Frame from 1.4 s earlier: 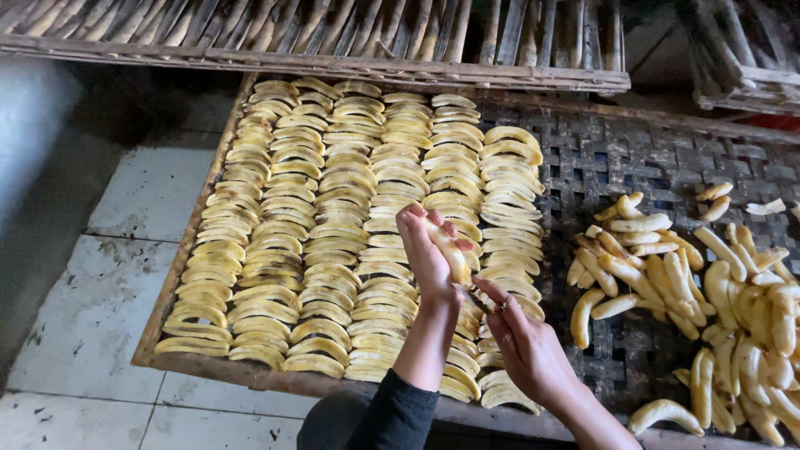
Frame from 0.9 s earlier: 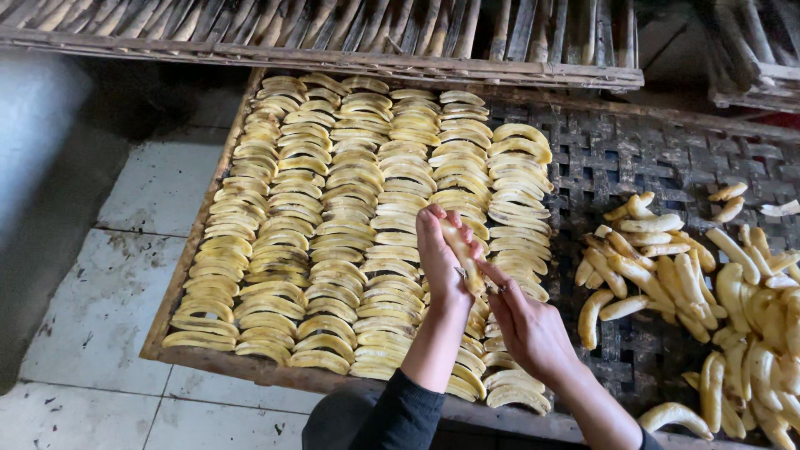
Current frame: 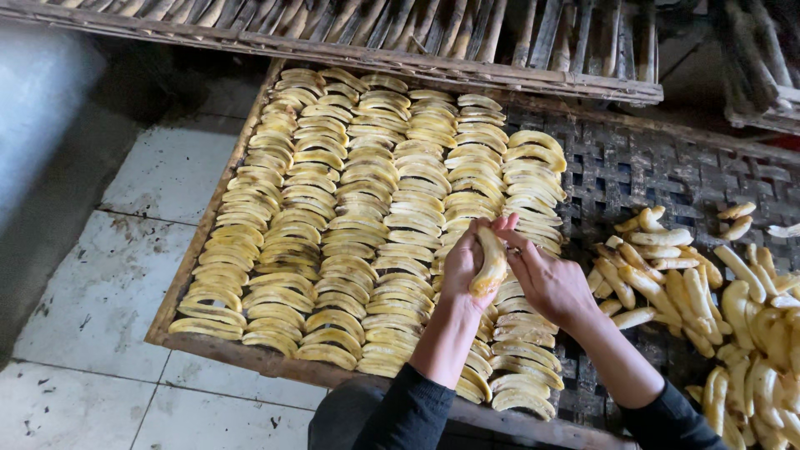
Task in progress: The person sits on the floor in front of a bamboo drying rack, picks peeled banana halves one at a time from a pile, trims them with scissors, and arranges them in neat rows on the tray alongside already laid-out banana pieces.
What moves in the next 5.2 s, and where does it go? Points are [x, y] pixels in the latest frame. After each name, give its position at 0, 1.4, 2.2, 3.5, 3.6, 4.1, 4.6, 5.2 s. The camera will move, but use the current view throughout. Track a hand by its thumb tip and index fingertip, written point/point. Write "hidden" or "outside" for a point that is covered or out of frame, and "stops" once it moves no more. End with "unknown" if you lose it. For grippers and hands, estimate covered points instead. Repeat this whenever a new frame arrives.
teal-handled knife: hidden [557, 152] hidden [567, 140] [571, 142] [628, 127] [713, 162] outside
peeled banana, later a half: [490, 262] [470, 263] [465, 277] [536, 109] stops
left hand: [472, 221]/[484, 225] [436, 218]/[461, 216] [442, 234]/[448, 228] [443, 220]/[402, 214] [447, 224]/[408, 217] [447, 231]/[415, 222] [449, 230]/[427, 221] [448, 231]/[430, 225]
right hand: [510, 261]/[506, 232] [549, 111]/[545, 119] [560, 111]/[574, 103] [549, 107]/[548, 102] [548, 104]/[545, 99] [604, 122]/[617, 135] [779, 203]/[797, 222] [782, 190]/outside

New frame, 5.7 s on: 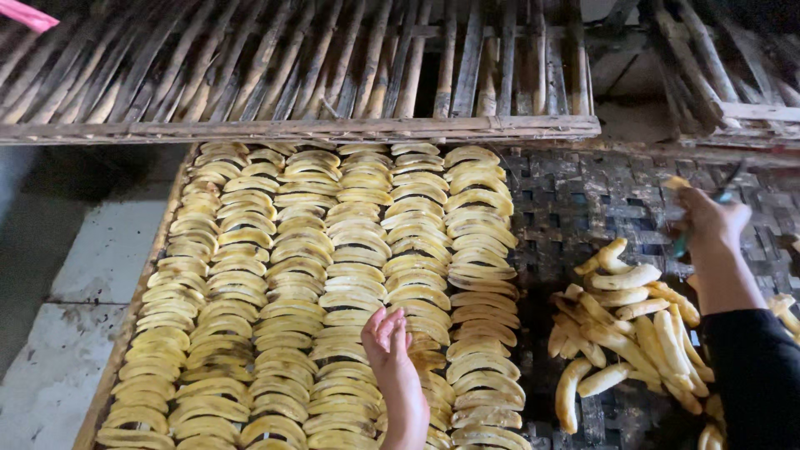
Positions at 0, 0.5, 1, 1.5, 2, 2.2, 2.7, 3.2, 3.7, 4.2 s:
teal-handled knife: [718, 200] [484, 191] hidden hidden hidden outside [760, 184] [530, 175] [547, 178] [564, 180]
pale banana scrap: [676, 184] [451, 151] [463, 150] hidden hidden hidden hidden hidden hidden hidden
small banana end piece: hidden hidden hidden hidden outside outside [735, 170] [511, 154] [499, 145] [506, 153]
left hand: [397, 324]/[383, 312] [410, 328]/[394, 312] [410, 325]/[397, 311] [408, 329]/[396, 314] [423, 331]/[415, 316] [425, 331]/[418, 316] [430, 327]/[426, 317] [438, 330]/[436, 320] [443, 332]/[440, 320] [443, 330]/[443, 322]
right hand: [683, 183]/[686, 193] [456, 142]/[458, 140] [447, 126]/[465, 102] [607, 179]/[616, 170] [785, 245]/outside [776, 247]/outside [726, 178]/[736, 188] [523, 139]/[523, 139] [510, 103]/[507, 94] [537, 168]/[541, 175]

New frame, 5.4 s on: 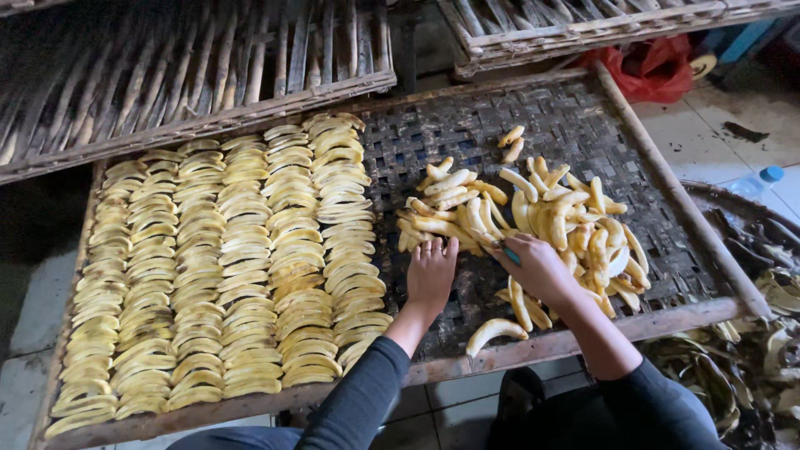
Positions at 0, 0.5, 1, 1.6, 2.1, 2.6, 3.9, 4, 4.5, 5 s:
teal-handled knife: [509, 254] [478, 249] [454, 333] [468, 333] [499, 327] [529, 322] [436, 335] [432, 329] [448, 322] [440, 324]
short peeled banana, later a half: hidden [434, 266] [410, 282] [440, 305] [446, 309] [440, 315] [362, 376] [372, 371] [409, 343] [416, 346]
left hand: [448, 255]/[450, 234] [435, 277]/[423, 248] [371, 270]/[391, 241] [411, 280]/[424, 271] [424, 292]/[428, 278] [420, 294]/[433, 288] [345, 352]/[353, 342] [352, 352]/[354, 340] [407, 347]/[395, 334] [380, 352]/[379, 329]
right hand: [493, 254]/[502, 249] [461, 256]/[469, 245] [466, 349]/[448, 303] [472, 340]/[454, 304] [464, 322]/[450, 290] [448, 311]/[444, 286] [425, 349]/[432, 338] [414, 344]/[424, 334] [426, 345]/[424, 336] [427, 339]/[432, 330]

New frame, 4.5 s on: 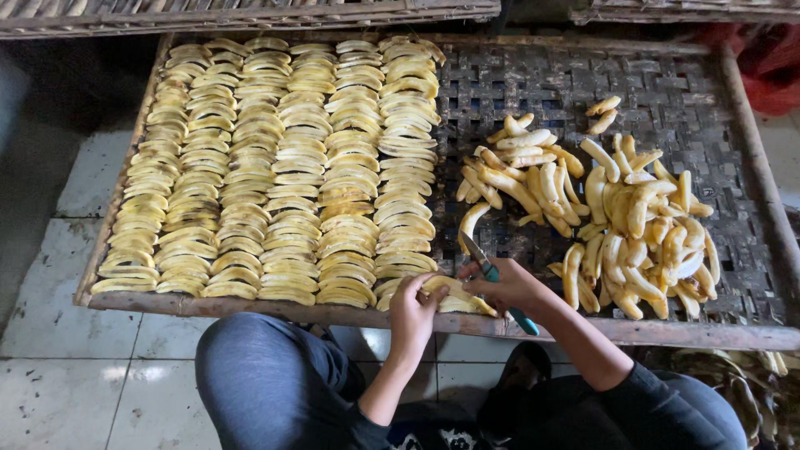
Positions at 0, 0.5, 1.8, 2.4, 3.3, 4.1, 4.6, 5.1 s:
teal-handled knife: [491, 274] [480, 275] [479, 279] [493, 277] [613, 300] [497, 257] [487, 246] [503, 249]
curved peeled banana, later a half: [469, 224] [469, 224] [433, 237] [460, 250] [475, 279] [381, 255] [419, 266] [464, 262]
left hand: [446, 287]/[436, 274] [421, 285]/[425, 263] [388, 212]/[412, 203] [423, 212]/[443, 212] [471, 243]/[494, 234] [377, 227]/[381, 213] [397, 229]/[390, 212] [442, 248]/[443, 232]
right hand: [465, 290]/[463, 282] [465, 286]/[469, 279] [487, 293]/[478, 259] [496, 289]/[486, 251] [530, 257]/[539, 226] [480, 263]/[477, 256] [469, 265]/[471, 255] [482, 252]/[481, 246]

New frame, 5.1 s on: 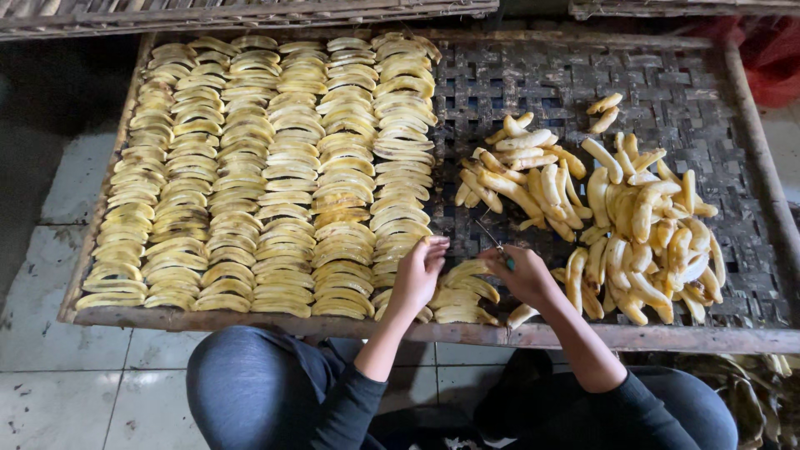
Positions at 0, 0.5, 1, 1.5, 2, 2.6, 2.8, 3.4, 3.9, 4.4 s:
teal-handled knife: [505, 256] [504, 257] [577, 242] [582, 219] [552, 237] [500, 267] [495, 288] [503, 285] hidden hidden
long peeled banana, later a half: [510, 191] [510, 191] [510, 191] [499, 185] [506, 182] [453, 228] [444, 228] [462, 248] [486, 267] [500, 283]
left hand: [442, 257]/[443, 239] [435, 275]/[434, 254] [436, 257]/[435, 245] [435, 233]/[436, 227] [464, 223]/[457, 206] [401, 200]/[417, 183] [387, 201]/[400, 183] [419, 206]/[434, 194] [453, 215]/[467, 212] [477, 232]/[496, 227]
right hand: [484, 260]/[482, 253] [485, 261]/[485, 257] [515, 203]/[528, 190] [513, 205]/[528, 180] [517, 208]/[536, 194] [512, 281]/[505, 250] [503, 300]/[501, 280] [502, 298]/[492, 259] [508, 283]/[497, 243] [515, 264]/[512, 233]

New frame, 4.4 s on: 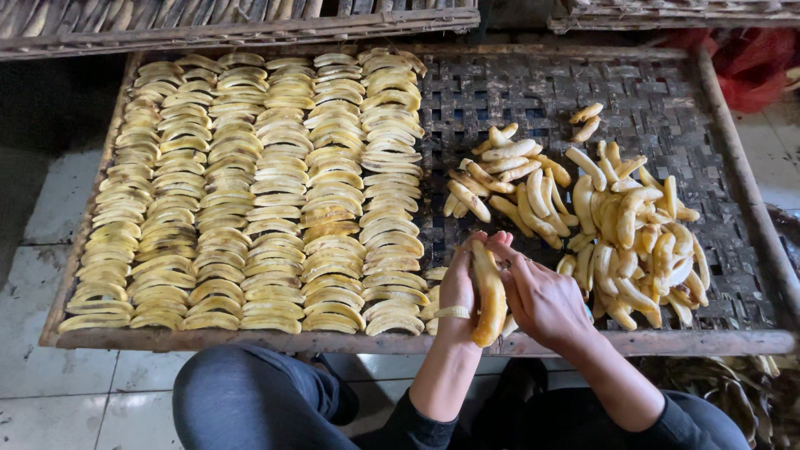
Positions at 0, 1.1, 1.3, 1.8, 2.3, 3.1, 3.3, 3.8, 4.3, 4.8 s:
teal-handled knife: hidden [506, 261] [502, 262] [500, 253] [482, 272] [492, 271] [495, 270] hidden hidden hidden
long peeled banana, later a half: [490, 294] [464, 289] [404, 287] [369, 286] [424, 264] [452, 262] [452, 263] [458, 261] [454, 260] [461, 260]
long banana half: hidden [490, 261] [460, 269] [451, 253] [453, 249] [457, 243] stops
left hand: [466, 244]/[484, 239] [445, 257]/[456, 258] [363, 247]/[383, 239] [323, 256]/[344, 242] [390, 249]/[388, 241] [413, 276]/[405, 269] [412, 275]/[409, 274] [419, 277]/[417, 271] [416, 285]/[426, 270] [421, 275]/[425, 263]
right hand: [503, 276]/[500, 245] [481, 274]/[496, 266] [468, 271]/[477, 262] [475, 247]/[475, 249] [461, 270]/[462, 271] [486, 264]/[503, 252] [478, 281]/[491, 261] [486, 278]/[496, 254] [476, 287]/[485, 273] [483, 274]/[493, 257]

